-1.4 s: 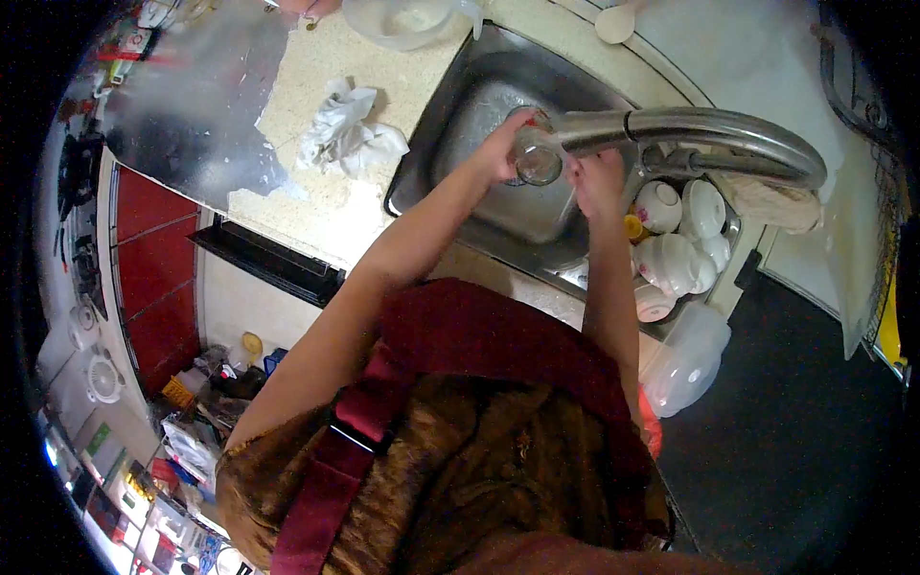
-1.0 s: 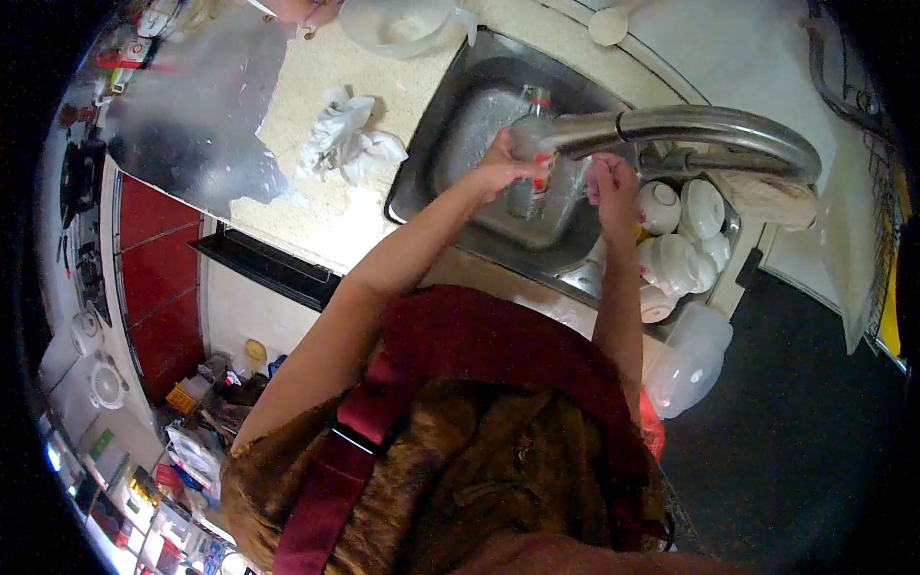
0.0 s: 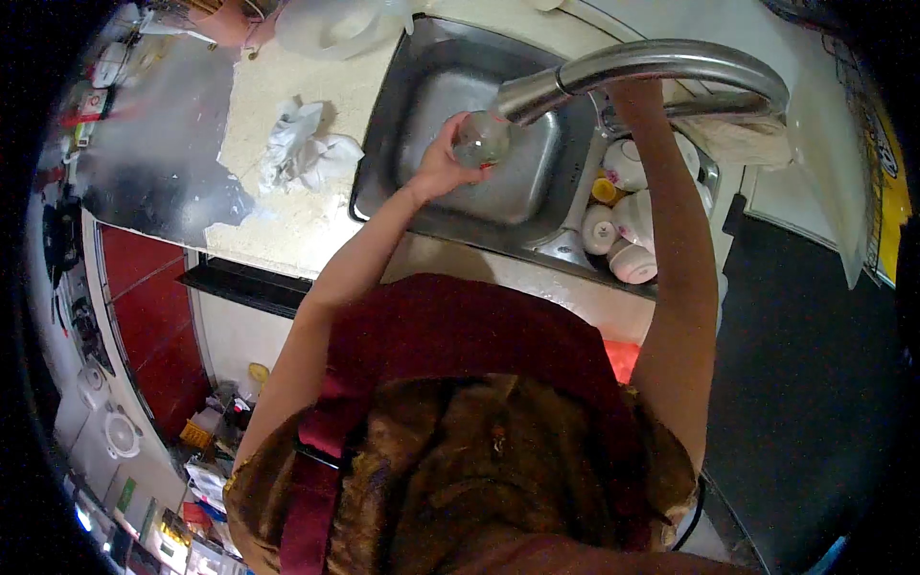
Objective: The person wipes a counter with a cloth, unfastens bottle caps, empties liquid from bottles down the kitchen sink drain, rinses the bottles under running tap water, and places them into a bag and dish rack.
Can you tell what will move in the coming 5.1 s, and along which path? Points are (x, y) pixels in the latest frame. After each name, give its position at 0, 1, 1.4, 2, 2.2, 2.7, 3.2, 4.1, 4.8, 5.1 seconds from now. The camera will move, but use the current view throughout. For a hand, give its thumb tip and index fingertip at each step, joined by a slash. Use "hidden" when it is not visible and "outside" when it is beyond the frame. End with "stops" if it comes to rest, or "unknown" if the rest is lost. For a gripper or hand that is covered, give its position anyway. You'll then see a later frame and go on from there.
clear glass bottle with red neck ring: (480, 139) (483, 184) (507, 101) (598, 103) (583, 158) (659, 225) (641, 192) (627, 184) stops
left hand: (490, 173)/(472, 114) (444, 158)/(480, 170) (378, 215)/(412, 222) (346, 228)/(370, 223) (344, 231)/(368, 224) (378, 220)/(396, 219) (381, 220)/(398, 220) (386, 221)/(403, 220) (390, 218)/(408, 219) (401, 219)/(416, 218)
right hand: (608, 73)/(611, 72) (494, 236)/(502, 177) (498, 150)/(555, 49) (603, 86)/(696, 1) (581, 191)/(647, 104) (689, 234)/(726, 218) (650, 198)/(689, 181) (629, 185)/(668, 165) (661, 177)/(688, 163) (622, 252)/(634, 234)

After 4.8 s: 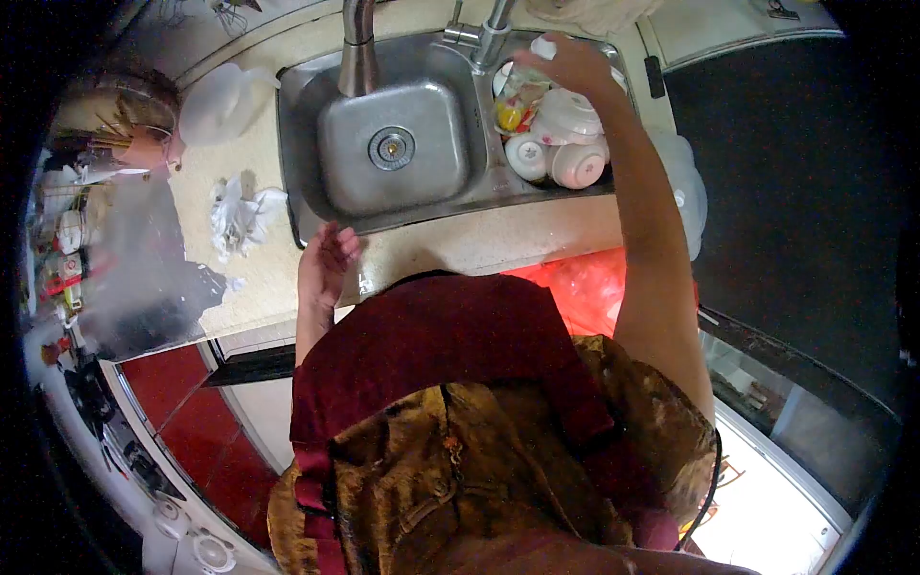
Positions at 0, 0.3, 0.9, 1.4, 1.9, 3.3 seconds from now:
small red bottle cap: hidden (547, 145) (516, 178) (517, 175) hidden (524, 178)
left hand: (320, 229)/(338, 224) (327, 225)/(344, 221) (330, 225)/(346, 223) (329, 227)/(346, 225) (324, 231)/(342, 226) (338, 211)/(355, 211)
right hand: (519, 63)/(547, 42) (542, 154)/(543, 131) (508, 188)/(515, 167) (511, 185)/(518, 157) (474, 195)/(474, 191) (644, 235)/(652, 234)

